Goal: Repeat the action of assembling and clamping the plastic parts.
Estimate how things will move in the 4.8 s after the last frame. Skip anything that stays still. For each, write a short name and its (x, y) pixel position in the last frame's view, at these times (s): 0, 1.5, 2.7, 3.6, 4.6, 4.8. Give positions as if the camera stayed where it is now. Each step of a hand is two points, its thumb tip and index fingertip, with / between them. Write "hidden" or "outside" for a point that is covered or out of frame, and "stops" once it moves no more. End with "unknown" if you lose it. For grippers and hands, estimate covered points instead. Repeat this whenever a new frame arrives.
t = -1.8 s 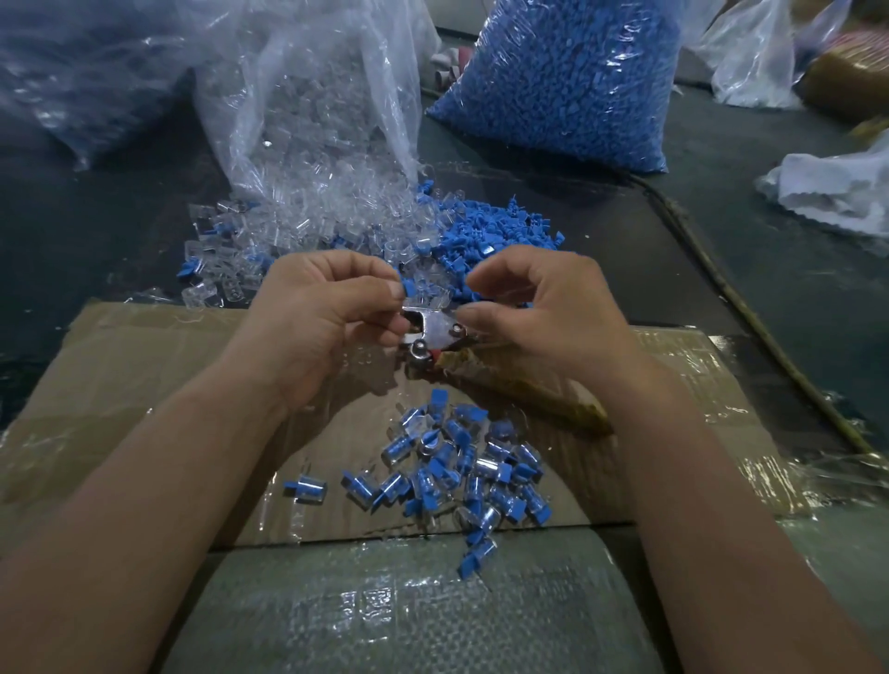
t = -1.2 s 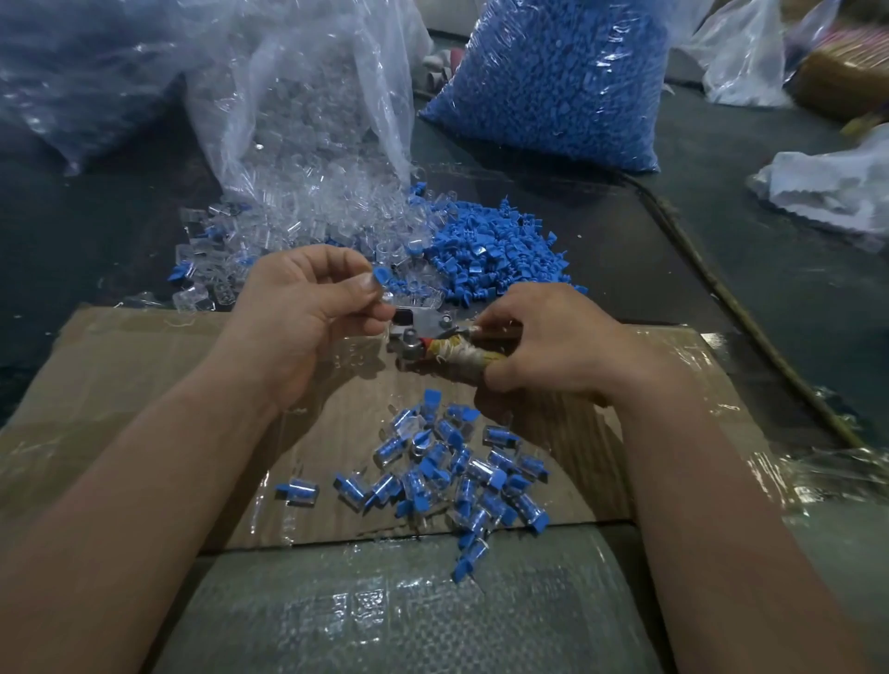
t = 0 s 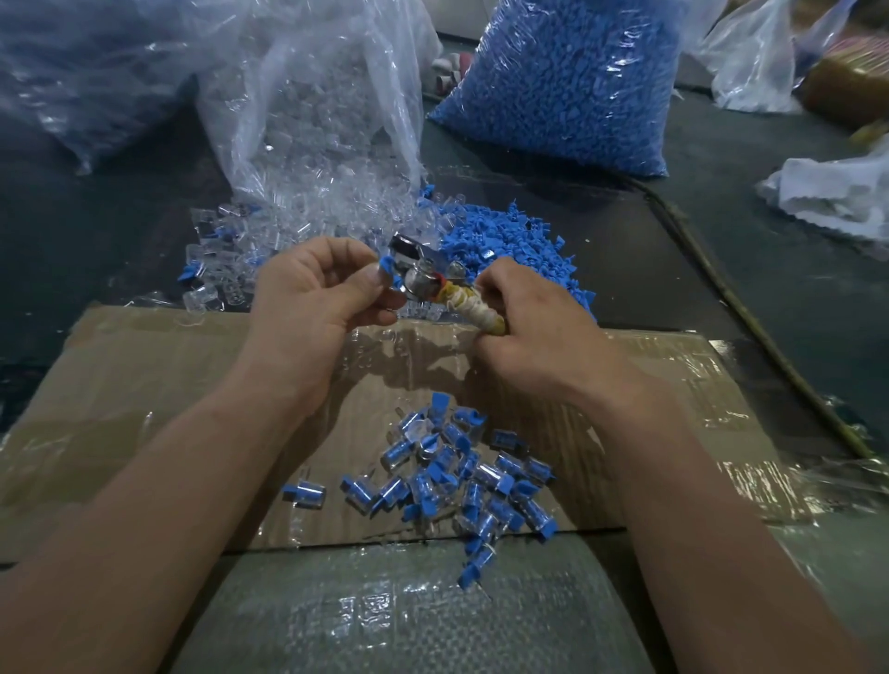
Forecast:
metal pliers with wrapped handle: (469, 302) (470, 301) (475, 346) (464, 348) (479, 359) (479, 359)
assembled blue and clear plastic part: (389, 270) (391, 273) (439, 336) hidden hidden hidden
left hand: (384, 273)/(386, 266) (383, 274)/(385, 264) (437, 338)/(439, 327) (355, 280)/(360, 259) (366, 271)/(371, 256) (368, 264)/(378, 250)
right hand: (468, 335)/(474, 306) (468, 334)/(459, 306) (441, 383)/(462, 322) (437, 368)/(454, 311) (528, 271)/(521, 278) (538, 272)/(530, 275)

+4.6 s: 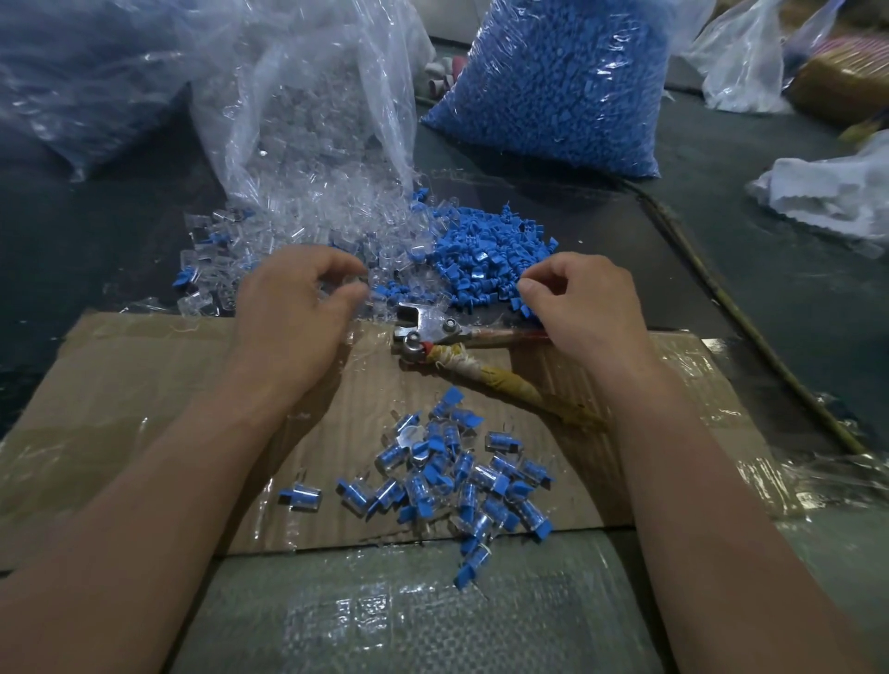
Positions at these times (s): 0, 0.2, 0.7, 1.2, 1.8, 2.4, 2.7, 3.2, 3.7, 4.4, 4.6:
clear plastic housing: hidden (369, 275) (391, 281) (389, 280) (398, 288) (408, 302) (414, 304) (412, 298) (413, 303) stops
small blue plastic insert: hidden hidden hidden (520, 294) (507, 268) (422, 293) (421, 297) (422, 295) (418, 299) (414, 301) (410, 299)
left hand: (359, 274)/(364, 259) (361, 267)/(370, 254) (385, 289)/(391, 269) (386, 294)/(397, 265) (399, 303)/(410, 282) (417, 322)/(416, 292) (423, 323)/(424, 294) (413, 319)/(419, 296) (411, 317)/(413, 297) (420, 318)/(415, 299) (419, 317)/(410, 305)
right hand: (520, 272)/(514, 279) (530, 273)/(523, 277) (502, 305)/(505, 284) (528, 280)/(519, 283) (509, 261)/(497, 258) (424, 289)/(419, 283) (416, 304)/(418, 296) (424, 302)/(419, 287) (416, 309)/(409, 278) (415, 319)/(409, 296) (406, 320)/(404, 295)

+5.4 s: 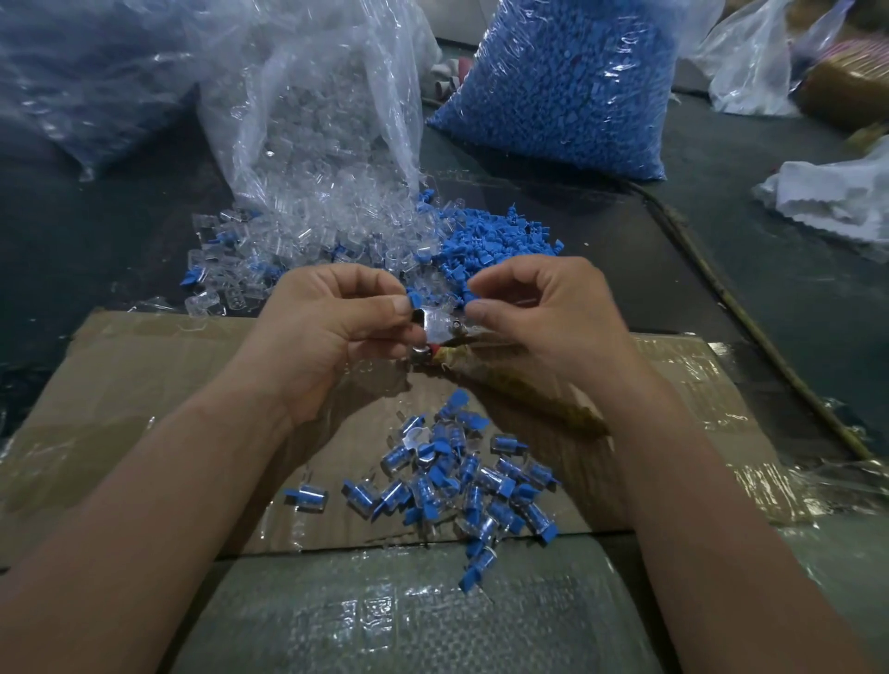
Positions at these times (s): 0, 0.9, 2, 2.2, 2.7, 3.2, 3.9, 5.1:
metal pliers with wrapped handle: (476, 363) (476, 346) (460, 296) (462, 302) (466, 306) (462, 306) (471, 312) (476, 351)
clear plastic housing: (415, 306) (401, 297) (381, 266) (380, 265) (383, 268) (380, 270) (357, 245) hidden
small blue plastic insert: (414, 297) (397, 287) (375, 259) (373, 258) (379, 261) (375, 265) (357, 235) hidden
left hand: (414, 314)/(411, 301) (393, 303)/(391, 288) (383, 272)/(373, 265) (380, 272)/(374, 265) (385, 276)/(377, 266) (378, 277)/(377, 268) (354, 244)/(350, 235) (341, 290)/(335, 255)
right hand: (454, 310)/(463, 285) (480, 376)/(482, 344) (449, 328)/(465, 308) (445, 333)/(460, 311) (444, 332)/(461, 321) (449, 334)/(457, 323) (461, 337)/(474, 314) (473, 399)/(476, 324)

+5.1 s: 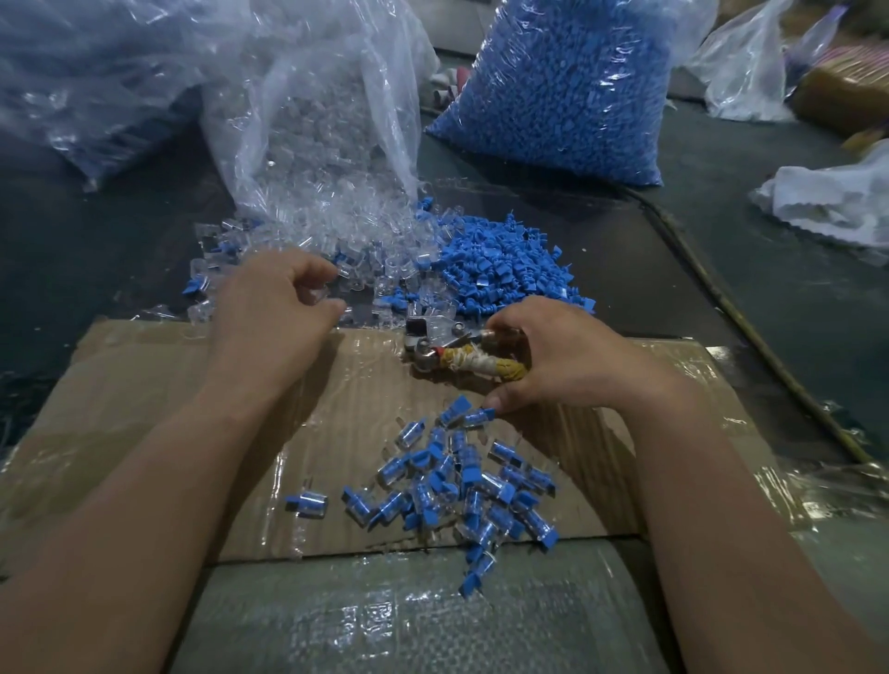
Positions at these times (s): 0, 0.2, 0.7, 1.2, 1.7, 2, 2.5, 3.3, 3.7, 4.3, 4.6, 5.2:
metal pliers with wrapped handle: (475, 357) (479, 362) (425, 353) stops
clear plastic housing: hidden hidden (355, 302) (371, 312) (383, 301) (388, 313) (397, 300) (413, 310) (420, 317) (410, 310) stops
small blue plastic insert: hidden hidden hidden hidden hidden (496, 308) (440, 294) (422, 306) (424, 313) (414, 303) (416, 310) (419, 312)
left hand: (342, 297)/(335, 263) (360, 313)/(344, 279) (348, 306)/(356, 292) (359, 315)/(365, 302) (388, 309)/(381, 281) (387, 330)/(384, 308) (390, 314)/(392, 300) (413, 313)/(423, 295) (423, 318)/(438, 296) (413, 307)/(413, 299) (412, 319)/(407, 305) (405, 328)/(416, 310)
right hand: (473, 405)/(475, 330) (475, 412)/(473, 329) (476, 409)/(471, 326) (511, 288)/(508, 297) (490, 304)/(489, 288) (490, 301)/(492, 298) (442, 298)/(437, 284) (421, 305)/(429, 319) (418, 309)/(433, 326) (409, 310)/(413, 318) (404, 325)/(401, 283) (413, 320)/(414, 270)

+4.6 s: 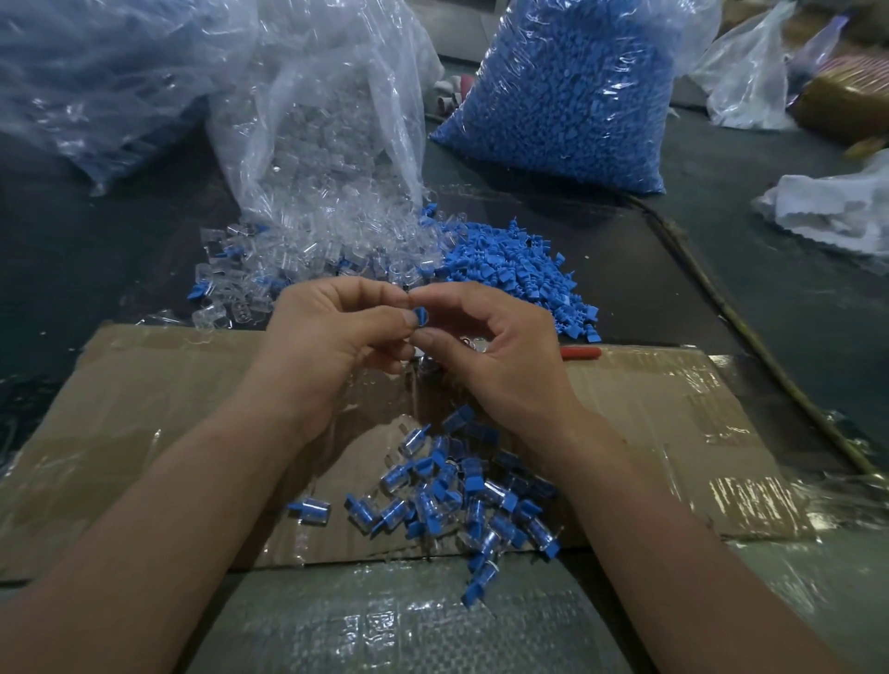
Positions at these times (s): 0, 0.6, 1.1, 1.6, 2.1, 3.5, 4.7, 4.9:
metal pliers with wrapped handle: (426, 364) (426, 364) (426, 364) (426, 364) (478, 372) (468, 325) stops
clear plastic housing: (415, 318) (417, 320) (418, 326) (417, 325) (407, 319) (400, 300) (400, 289) (400, 291)
small blue plastic insert: (421, 317) (424, 318) (424, 325) (418, 320) (410, 313) (394, 294) (394, 283) (394, 285)
left hand: (417, 326)/(412, 312) (410, 334)/(422, 316) (419, 340)/(418, 325) (414, 334)/(411, 324) (405, 324)/(404, 314) (384, 301)/(389, 291) (400, 297)/(398, 286) (405, 302)/(403, 290)
right hand: (408, 331)/(406, 289) (418, 327)/(420, 277) (415, 335)/(420, 282) (427, 330)/(425, 284) (480, 429)/(477, 341) (455, 357)/(470, 325) (457, 346)/(464, 325) (457, 347)/(462, 327)

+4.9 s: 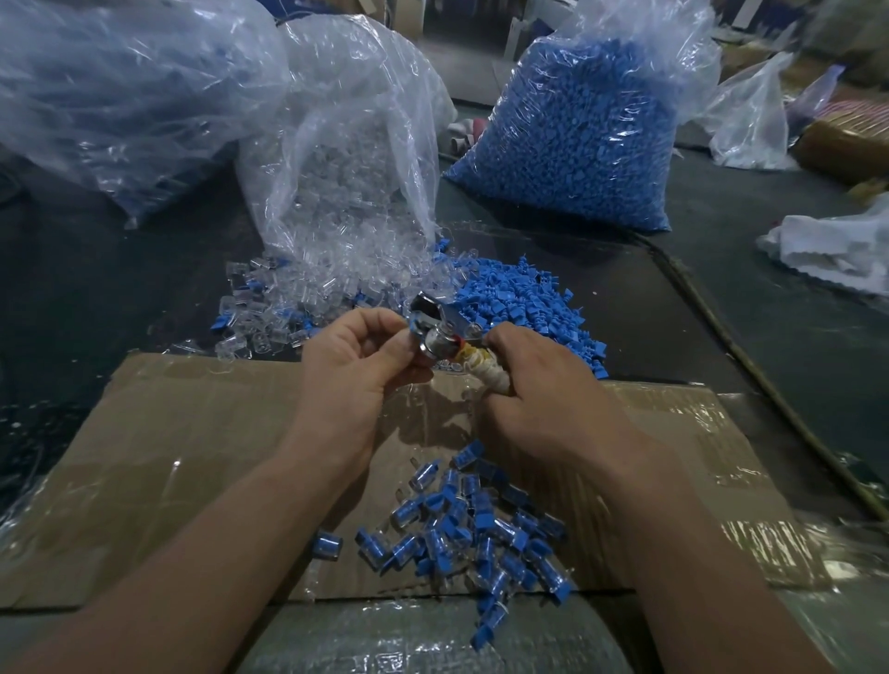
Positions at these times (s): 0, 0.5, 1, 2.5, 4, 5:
metal pliers with wrapped handle: (479, 361) (483, 360) (482, 361) (473, 423) (484, 438) (484, 438)
clear plastic housing: hidden hidden hidden hidden (408, 348) (435, 361)
small blue plastic insert: hidden hidden hidden hidden (501, 335) (447, 356)
left hand: (420, 341)/(418, 329) (418, 337)/(413, 325) (414, 332)/(413, 324) (399, 345)/(406, 339) (425, 354)/(424, 334) (448, 373)/(451, 348)
right hand: (468, 383)/(474, 364) (465, 383)/(472, 365) (463, 383)/(466, 375) (463, 447)/(467, 392) (496, 338)/(490, 324) (426, 371)/(436, 341)

